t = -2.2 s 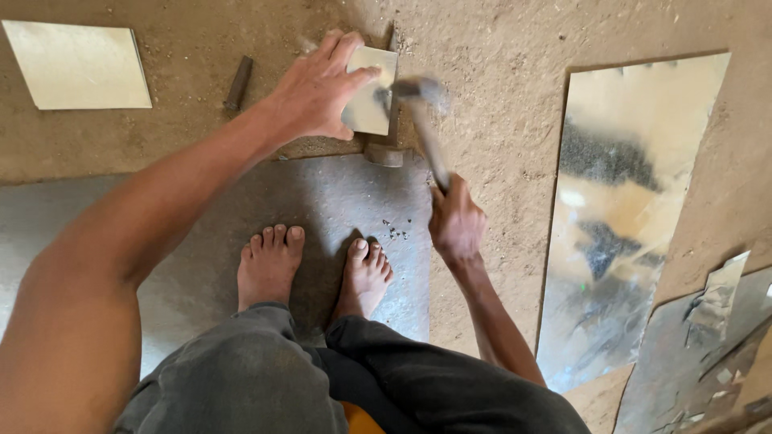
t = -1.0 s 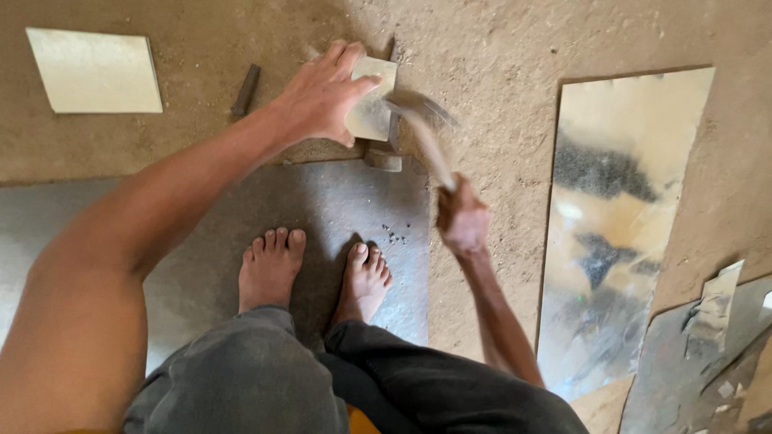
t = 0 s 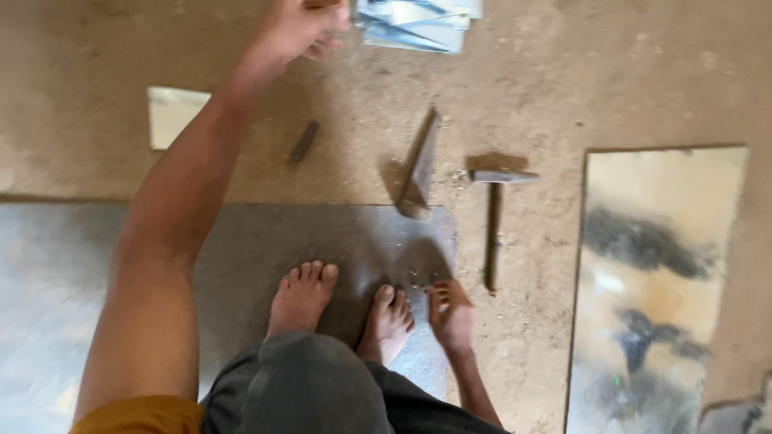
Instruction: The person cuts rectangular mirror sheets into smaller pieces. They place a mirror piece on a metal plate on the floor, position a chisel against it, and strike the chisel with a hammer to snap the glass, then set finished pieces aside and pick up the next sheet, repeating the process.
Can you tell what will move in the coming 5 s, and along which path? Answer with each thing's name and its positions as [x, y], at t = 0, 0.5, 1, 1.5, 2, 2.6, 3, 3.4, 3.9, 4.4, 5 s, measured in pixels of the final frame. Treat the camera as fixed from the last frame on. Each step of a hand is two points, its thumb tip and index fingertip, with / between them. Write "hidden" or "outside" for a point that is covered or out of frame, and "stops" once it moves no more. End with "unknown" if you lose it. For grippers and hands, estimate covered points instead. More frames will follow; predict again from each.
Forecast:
wooden-handled hammer: [496, 215] [496, 215] [496, 215] [496, 215] [496, 215] [496, 215] [496, 215] [496, 215] [496, 215] [512, 220] [481, 204]
small layered mirror-like piece: [183, 117] [198, 125] [367, 215] [401, 242] [396, 240] [419, 213] [444, 264] [441, 275] [431, 217] [402, 139] [405, 138]
left hand: [346, 10]/[343, 7] [208, 151]/[201, 88] [336, 215]/[343, 209] [383, 248]/[396, 226] [376, 243]/[389, 222] [412, 218]/[407, 196] [420, 257]/[436, 244] [415, 268]/[440, 254] [422, 214]/[429, 188] [397, 133]/[388, 112] [400, 133]/[391, 107]
right hand: [434, 290]/[436, 290] [431, 177]/[428, 173] [444, 232]/[441, 206] [419, 258]/[420, 240] [414, 252]/[412, 238] [413, 241]/[407, 236] [389, 291]/[446, 228] [384, 297]/[446, 236] [403, 268]/[457, 227] [508, 268]/[490, 267] [488, 262]/[484, 261]

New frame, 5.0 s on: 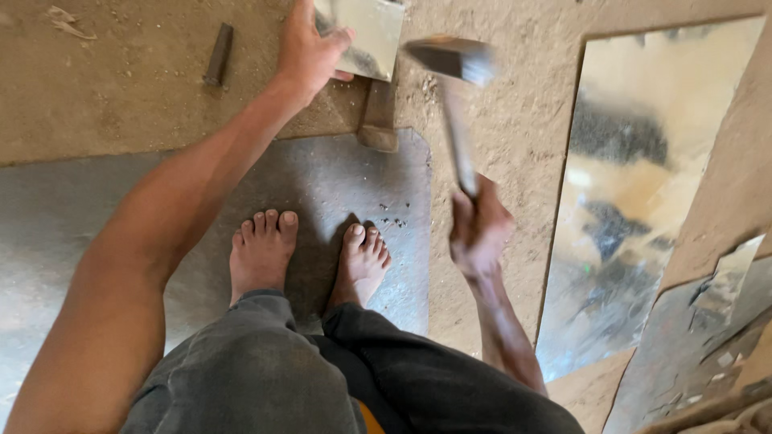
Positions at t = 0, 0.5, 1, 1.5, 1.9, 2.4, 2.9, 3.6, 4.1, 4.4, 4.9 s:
wooden-handled hammer: [456, 123] [532, 126] [587, 270] [664, 255] [649, 363] [469, 127] [477, 129] [477, 129] [477, 129] [477, 129] [494, 140]
small layered mirror-like piece: [357, 37] [357, 38] [359, 39] [359, 34] [361, 33] [377, 59] [374, 58] [362, 61] [372, 57] [356, 47] [356, 57]
left hand: [351, 30]/outside [352, 32]/outside [351, 28]/outside [355, 24]/outside [357, 25]/outside [366, 74]/[373, 25] [362, 115]/[400, 37] [347, 131]/[390, 39] [363, 67]/[372, 50] [340, 113]/[367, 18] [338, 109]/[368, 30]
right hand: [466, 190]/[462, 188] [490, 206]/[480, 198] [482, 245]/[467, 236] [552, 239]/[556, 229] [545, 241]/[559, 224] [448, 194]/[450, 186] [383, 208]/[383, 203] [418, 193]/[418, 185] [427, 102]/[425, 92] [429, 95]/[422, 74] [480, 205]/[470, 207]

